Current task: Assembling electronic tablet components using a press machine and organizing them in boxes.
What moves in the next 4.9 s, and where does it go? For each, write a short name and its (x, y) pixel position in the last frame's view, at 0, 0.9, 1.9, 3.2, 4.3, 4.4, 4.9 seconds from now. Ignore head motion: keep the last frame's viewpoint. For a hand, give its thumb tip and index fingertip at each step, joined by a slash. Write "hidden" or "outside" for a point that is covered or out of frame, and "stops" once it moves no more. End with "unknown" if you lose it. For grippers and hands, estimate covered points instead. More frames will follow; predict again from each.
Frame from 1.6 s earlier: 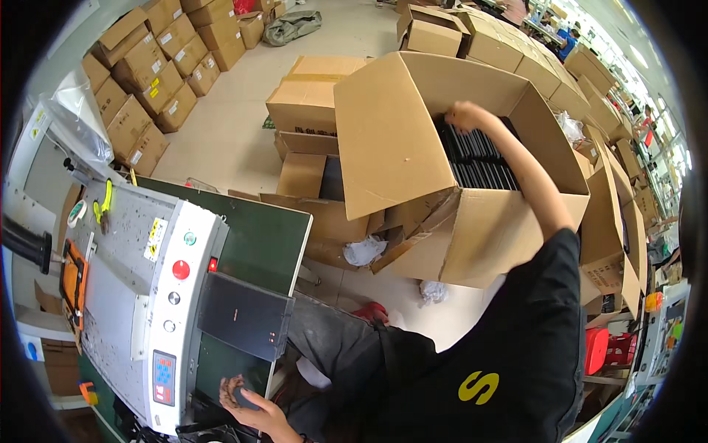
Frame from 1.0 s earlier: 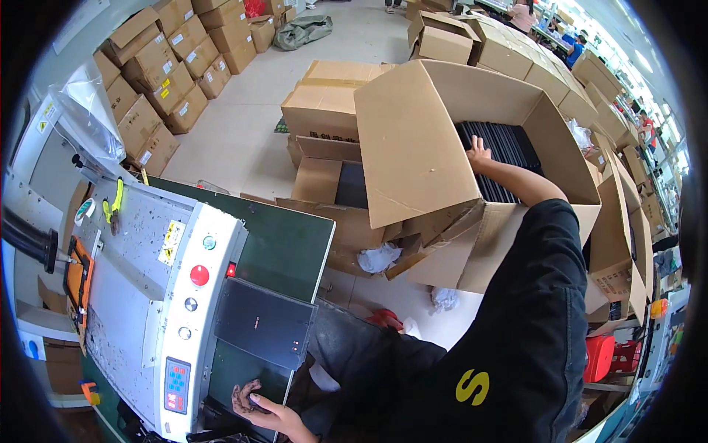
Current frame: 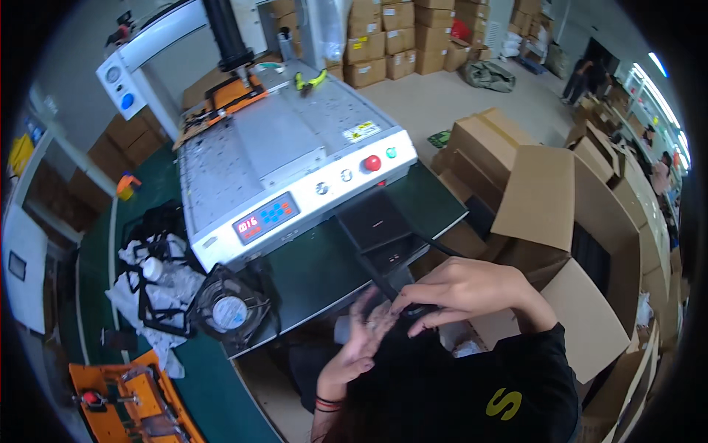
black plastic tablet frame: (410, 271) (338, 368) (312, 392) (294, 387) (293, 283) stops
left hand: (374, 360)/(365, 285) (308, 373)/(347, 321) outside outside/(207, 383) (261, 298)/(277, 246) stops
right hand: (422, 329)/(403, 303) (336, 359)/(312, 351) (360, 388)/(343, 380) (355, 393)/(333, 389) (336, 324)/(324, 317) stops

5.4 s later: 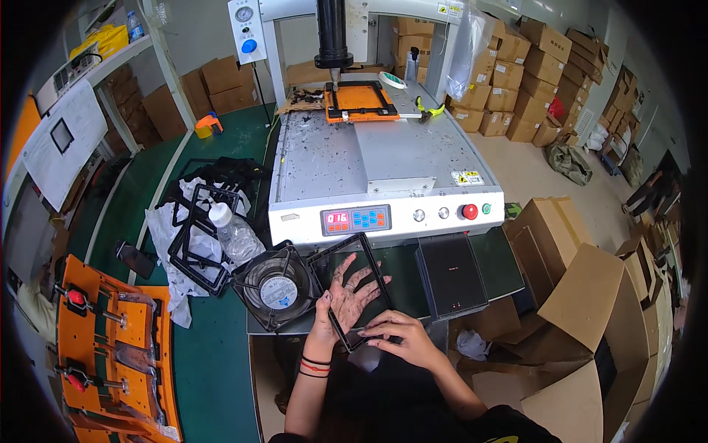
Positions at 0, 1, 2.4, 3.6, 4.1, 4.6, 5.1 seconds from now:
black plastic tablet frame: (351, 290) (353, 291) (466, 264) (530, 157) (387, 134) (393, 127) (393, 127)
black plastic tablet frame: (361, 99) (361, 99) (366, 112) (268, 331) (262, 353) (299, 314) (364, 326)
right hand: (373, 344)/(365, 334) (371, 344)/(365, 333) (438, 324)/(443, 312) (455, 193)/(454, 178) (370, 158)/(373, 148) (485, 227)/(490, 207) (460, 263)/(492, 210)

